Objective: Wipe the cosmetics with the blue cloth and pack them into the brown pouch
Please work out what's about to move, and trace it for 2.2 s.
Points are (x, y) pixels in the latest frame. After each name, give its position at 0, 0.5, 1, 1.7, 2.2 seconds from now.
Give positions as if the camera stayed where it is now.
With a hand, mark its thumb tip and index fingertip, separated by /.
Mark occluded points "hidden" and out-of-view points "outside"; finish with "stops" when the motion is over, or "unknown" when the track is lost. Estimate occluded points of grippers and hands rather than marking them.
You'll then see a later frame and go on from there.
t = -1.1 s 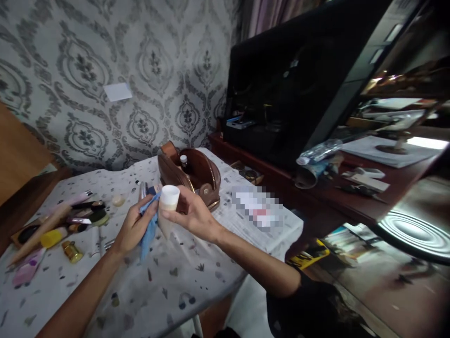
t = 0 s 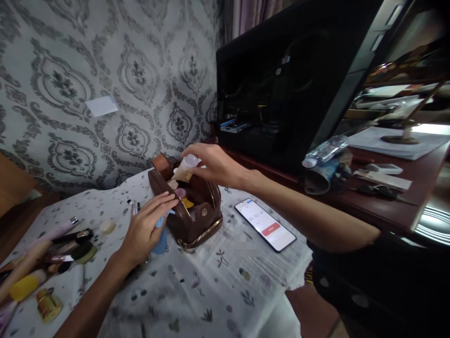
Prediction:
beige tube with white cap: (185, 169) (183, 176) (183, 177) (180, 175) (175, 175)
right hand: (191, 168)/(182, 159) (188, 173)/(177, 172) (187, 171)/(178, 171) (182, 173)/(175, 170) (179, 176)/(171, 173)

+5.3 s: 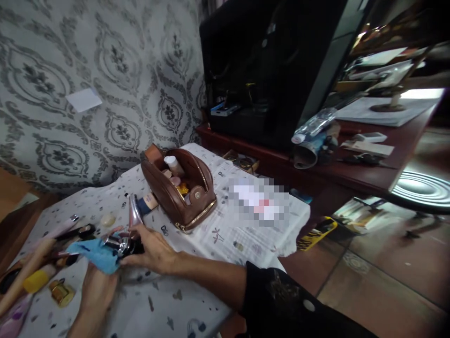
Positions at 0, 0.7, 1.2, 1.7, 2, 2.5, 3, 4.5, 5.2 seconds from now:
blue cloth: hidden hidden (126, 243) (127, 242) (120, 246) (120, 251) (118, 249) (128, 274) (131, 276)
black bottle with silver cap: (124, 244) (136, 242) (137, 230) (135, 231) (129, 239) (127, 236) (132, 233) (131, 254) (132, 258)
right hand: (118, 267)/(125, 230) (122, 261)/(122, 232) (124, 244)/(130, 228) (133, 221)/(141, 223) (133, 223)/(138, 225) (127, 230)/(135, 226) (127, 233)/(136, 218) (121, 247)/(119, 237) (117, 254)/(120, 241)

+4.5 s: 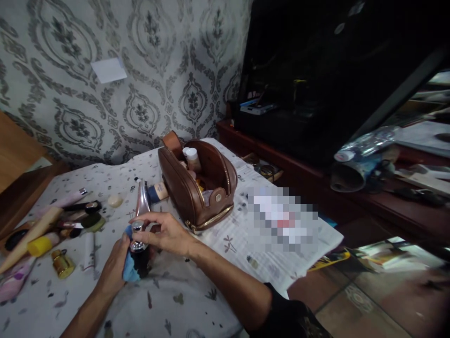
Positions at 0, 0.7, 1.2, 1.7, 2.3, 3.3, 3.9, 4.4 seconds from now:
blue cloth: (129, 263) (131, 265) (134, 252) (132, 252) (171, 171) (170, 188) stops
black bottle with silver cap: (140, 252) (141, 253) (150, 228) (149, 228) (194, 146) (202, 158) (199, 167) (197, 167)
left hand: (127, 232)/(139, 234) (133, 235)/(139, 235) (144, 255)/(158, 242) (140, 251)/(155, 246) (189, 167)/(189, 179) (178, 189)/(180, 176) (180, 191)/(181, 176) (181, 192)/(182, 177)
right hand: (129, 240)/(126, 225) (125, 247)/(127, 229) (145, 211)/(147, 203) (141, 208)/(145, 207) (201, 109)/(200, 115) (197, 147)/(203, 148) (198, 157)/(198, 156) (196, 159)/(194, 156)

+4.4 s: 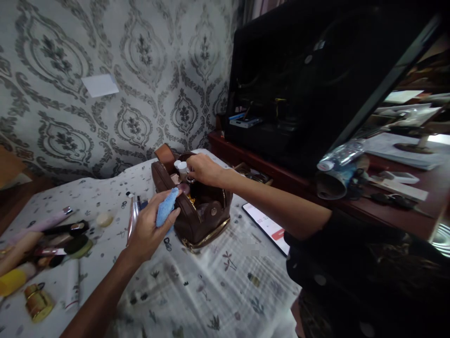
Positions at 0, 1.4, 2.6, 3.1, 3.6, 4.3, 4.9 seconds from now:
blue cloth: (167, 207) (168, 207) (167, 204) (147, 262) (110, 263) (49, 272) (73, 250)
left hand: (177, 209)/(178, 193) (177, 210)/(178, 193) (177, 208)/(177, 190) (151, 262)/(153, 258) (100, 278)/(105, 263) (44, 282)/(47, 263) (58, 264)/(75, 244)
right hand: (190, 172)/(188, 169) (195, 168)/(190, 168) (190, 163)/(186, 164) unknown

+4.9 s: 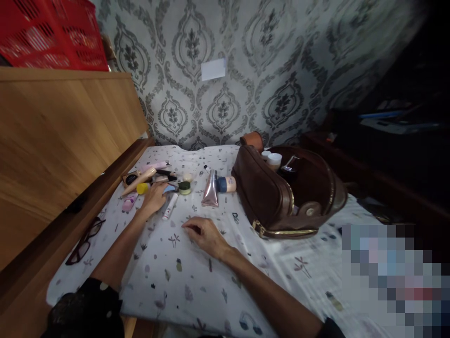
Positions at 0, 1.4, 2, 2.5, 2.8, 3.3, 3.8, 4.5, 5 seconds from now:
blue cloth: (169, 189) (190, 196) (198, 211) (191, 210) (191, 212) (194, 223) (197, 221) (192, 224) (195, 219)
slim white tube with black cap: hidden (204, 179) (200, 195) (197, 207) (201, 204) (209, 203) (213, 201) (208, 208) (209, 206)
left hand: (162, 192)/(170, 186) (197, 187)/(195, 188) (205, 197)/(200, 180) (199, 191)/(191, 194) (198, 188)/(189, 196) (205, 202)/(197, 211) (211, 211)/(206, 199) (208, 205)/(202, 202) (209, 213)/(205, 202)
right hand: (186, 230)/(181, 231) (201, 203)/(198, 200) (203, 200)/(200, 212) (193, 213)/(195, 207) (201, 202)/(204, 203) (220, 195)/(218, 198) (224, 194)/(219, 193) (226, 192)/(222, 189) (224, 193)/(225, 197)

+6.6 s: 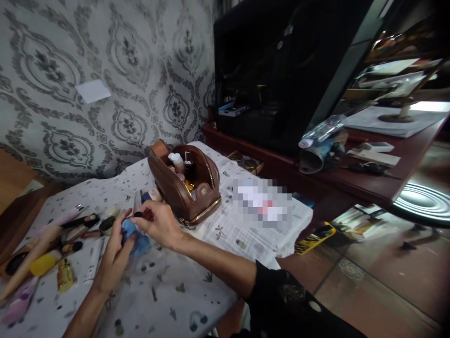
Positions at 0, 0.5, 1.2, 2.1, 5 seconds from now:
blue cloth: (134, 238) (140, 246) (126, 245) (126, 253) (134, 252)
slim white tube with black cap: (135, 219) (145, 221) (147, 227) (136, 236) (121, 230)
left hand: (135, 228)/(129, 209) (142, 236)/(142, 223) (119, 227)/(123, 216) (124, 227)/(125, 234) (127, 229)/(132, 228)
right hand: (128, 221)/(137, 219) (142, 209)/(149, 209) (131, 225)/(143, 224) (131, 245)/(137, 238) (131, 246)/(135, 237)

